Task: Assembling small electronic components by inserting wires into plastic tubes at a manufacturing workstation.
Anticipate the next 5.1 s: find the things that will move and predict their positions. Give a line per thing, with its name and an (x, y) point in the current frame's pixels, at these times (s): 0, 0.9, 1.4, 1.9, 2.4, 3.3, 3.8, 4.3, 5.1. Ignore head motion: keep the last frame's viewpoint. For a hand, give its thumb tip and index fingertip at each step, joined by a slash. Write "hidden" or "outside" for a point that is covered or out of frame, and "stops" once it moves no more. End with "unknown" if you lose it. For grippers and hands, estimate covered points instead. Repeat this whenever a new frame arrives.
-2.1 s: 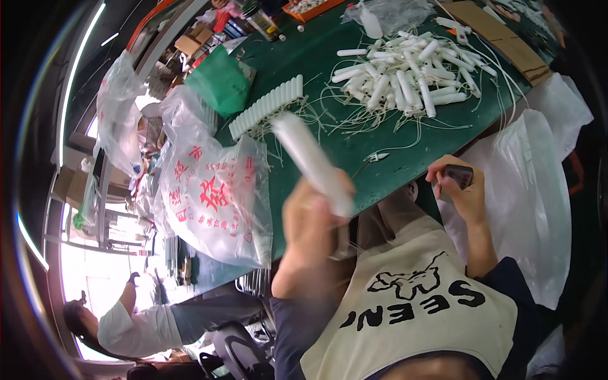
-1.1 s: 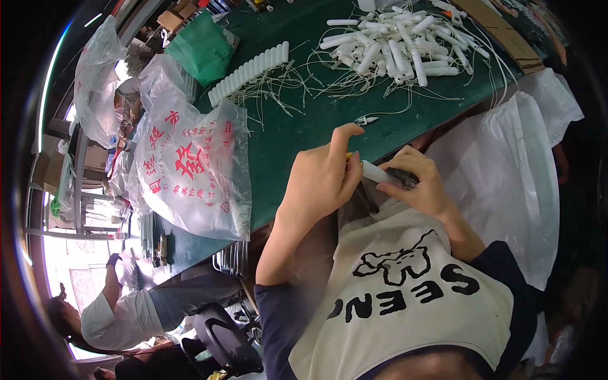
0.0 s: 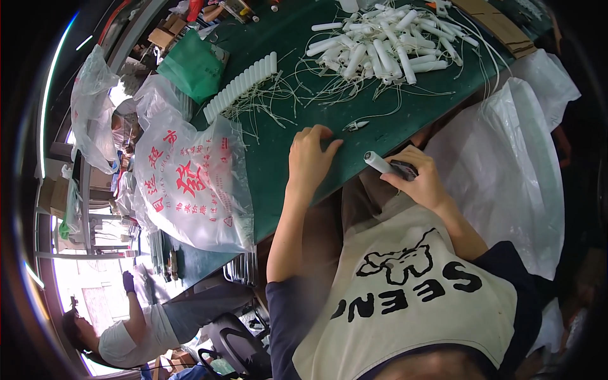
small black remote control: (404, 169) (408, 174) (407, 178) (430, 156) (430, 170) (422, 160) (394, 171) (395, 166) (412, 144)
white plastic tube with wire: (380, 164) (384, 169) (382, 174) (386, 174) (386, 174) (401, 156) (372, 162) (373, 159) (256, 123)
thin metal rod with white clip: (348, 129) (381, 159) (372, 169) (373, 168) (374, 168) (340, 130) (332, 142) stops
left hand: (337, 137)/(329, 133) (371, 162)/(374, 164) (371, 166)/(386, 167) (372, 166)/(384, 168) (372, 166)/(383, 168) (328, 139)/(331, 139) (354, 131)/(376, 147) (355, 136)/(374, 158) (278, 124)/(281, 116)
right hand: (385, 177)/(388, 160) (389, 180)/(392, 163) (388, 184)/(389, 166) (417, 151)/(411, 143) (429, 156)/(420, 163) (405, 163)/(407, 150) (395, 162)/(386, 149) (397, 159)/(386, 145) (383, 146)/(394, 117)

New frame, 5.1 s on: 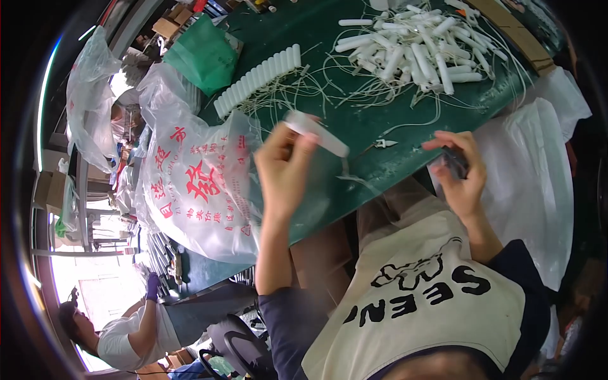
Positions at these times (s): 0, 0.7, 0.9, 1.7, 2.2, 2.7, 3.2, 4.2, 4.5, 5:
small black remote control: (456, 163) (458, 135) (457, 136) (461, 140) (469, 148) (469, 150) (472, 157) (472, 159) (488, 168) (491, 181)
white plastic tube with wire: (317, 134) (217, 94) (216, 99) (221, 102) stops
white plastic tube with wire: (352, 45) (352, 45) (352, 45) (352, 45) (352, 45) (352, 45) (360, 45) (335, 28) (458, 176) (471, 181)
left hand: (317, 130)/(318, 120) (224, 92)/(212, 103) (221, 97)/(208, 107) (226, 110)/(213, 125) (223, 116)/(212, 125) (240, 71)/(229, 76) (370, 57)/(358, 55) (334, 44)/(349, 49) (431, 193)/(440, 182) (390, 157)/(391, 128)
right hand: (428, 163)/(438, 133) (441, 132)/(445, 114) (440, 133)/(445, 117) (446, 136)/(448, 119) (455, 141)/(457, 127) (455, 144)/(456, 130) (461, 147)/(461, 140) (456, 151)/(455, 144) (470, 185)/(457, 151) (467, 193)/(469, 165)

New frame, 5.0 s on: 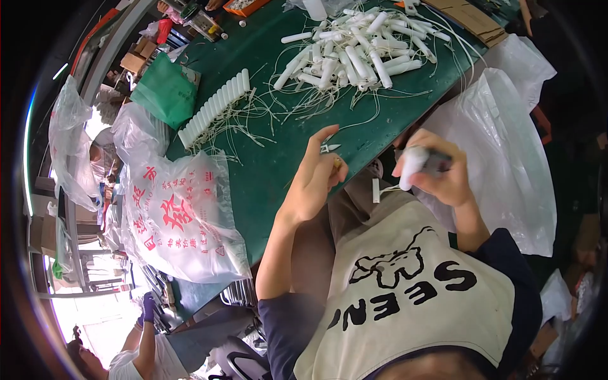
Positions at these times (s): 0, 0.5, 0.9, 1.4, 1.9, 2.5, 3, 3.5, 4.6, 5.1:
small black remote control: (436, 162) (396, 171) (390, 175) (392, 175) (384, 181) (399, 170) (401, 174) (400, 183) (417, 165) (386, 181)
white plastic tube with wire: (411, 167) (378, 173) (374, 175) (372, 175) (370, 182) (377, 169) (378, 174) (378, 185) (355, 197) (367, 184)
thin metal rod with white clip: (327, 149) hidden hidden hidden hidden (317, 154) (362, 167) (365, 186) (353, 197) (357, 179)
left hand: (331, 160)/(332, 132) (347, 163)/(346, 120) (360, 154)/(360, 118) (343, 143)/(343, 110) (356, 147)/(354, 113) (309, 163)/(302, 159) (358, 169)/(354, 174) (370, 182)/(379, 181) (355, 196)/(363, 196) (357, 183)/(367, 179)
right hand: (411, 180)/(410, 151) (378, 183)/(382, 165) (374, 184)/(378, 164) (373, 186)/(378, 166) (367, 190)/(372, 170) (374, 184)/(379, 163) (373, 190)/(380, 166) (376, 201)/(380, 175) (414, 156)/(413, 168) (373, 192)/(369, 175)

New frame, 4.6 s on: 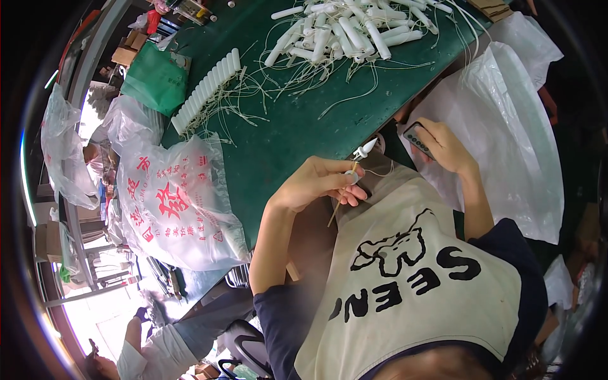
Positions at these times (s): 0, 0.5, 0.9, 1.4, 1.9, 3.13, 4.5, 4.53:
small black remote control: (419, 141) (387, 158) (404, 143) (385, 156) (381, 157) (425, 95) (429, 109) (429, 109)
white plastic tube with wire: (352, 177) (366, 162) (379, 143) (359, 144) (358, 147) (177, 119) (177, 127) (177, 127)
thin metal rod with white clip: (351, 177) (355, 157) (305, 128) (289, 129) stops
small yellow batteries: hidden hidden hidden hidden (345, 153) hidden (261, 55) (262, 53)
left hand: (353, 175)/(362, 175) (354, 161)/(366, 157) (298, 136)/(297, 130) (339, 113)/(367, 127) (337, 119)/(362, 141) (178, 116)/(176, 127) (272, 49)/(265, 52) (273, 46)/(266, 49)
right hand: (416, 132)/(415, 144) (373, 170)/(368, 152) (387, 144)/(386, 130) (379, 142)/(370, 130) (376, 142)/(367, 129) (407, 90)/(408, 74) (411, 104)/(412, 87) (411, 105)/(413, 88)

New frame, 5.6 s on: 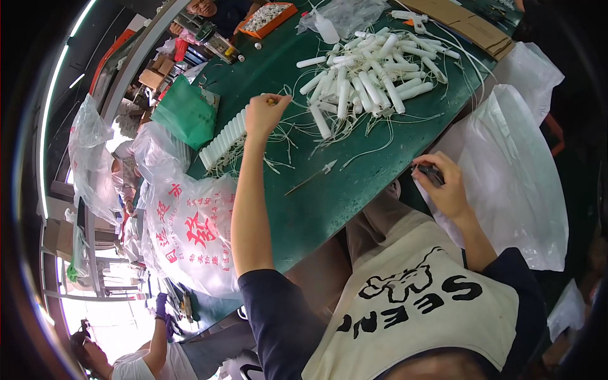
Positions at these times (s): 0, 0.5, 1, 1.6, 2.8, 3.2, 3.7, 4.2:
small black remote control: (431, 175) (432, 176) (439, 152) (435, 163) (428, 174) (425, 176) stops
white plastic tube with wire: (320, 121) (311, 113) (204, 86) (215, 81) (302, 150) (313, 147) stops
white plastic tube with wire: hidden hidden hidden (291, 119) (291, 119) (283, 152) (242, 111) (213, 79)
left hand: (290, 94)/(280, 102) (317, 121)/(302, 132) (212, 89)/(228, 103) (216, 87)/(240, 99) (285, 131)/(280, 157) (288, 128)/(284, 140) (253, 112)/(254, 126) (225, 81)/(229, 80)
right hand: (417, 172)/(420, 160) (418, 174)/(420, 166) (423, 152)/(421, 147) (418, 161)/(417, 155) (414, 172)/(416, 165) (414, 174)/(415, 167) stops

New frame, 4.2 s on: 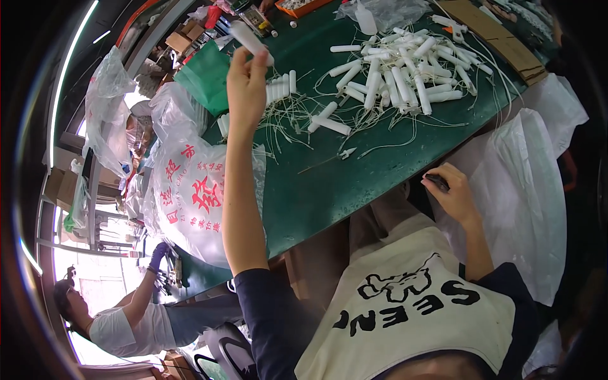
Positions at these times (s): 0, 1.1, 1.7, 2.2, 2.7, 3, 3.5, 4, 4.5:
small black remote control: (437, 182) (374, 104) (374, 92) (386, 92) (390, 99) (385, 105) (381, 98) (384, 99) (335, 128)
white plastic tube with wire: (251, 43) (317, 65) (358, 71) (382, 65) (391, 76) (386, 87) (382, 111) (383, 114) (340, 149)
small yellow batteries: hidden hidden (314, 94) (300, 116) (285, 109) (281, 111) (295, 109) (301, 115) (289, 114)
left hand: (260, 49)/(263, 49) (339, 69)/(334, 69) (344, 90)/(329, 76) (329, 114)/(322, 104) (310, 98)/(307, 99) (305, 95)/(304, 100) (318, 98)/(317, 108) (326, 110)/(324, 112) (311, 103)/(306, 105)
right hand: (427, 180)/(430, 173) (349, 119)/(346, 100) (347, 96)/(348, 95) (363, 81)/(359, 85) (369, 84)/(367, 91) (362, 95)/(361, 92) (353, 105)/(353, 94) (355, 106)/(356, 94) (331, 134)/(325, 118)

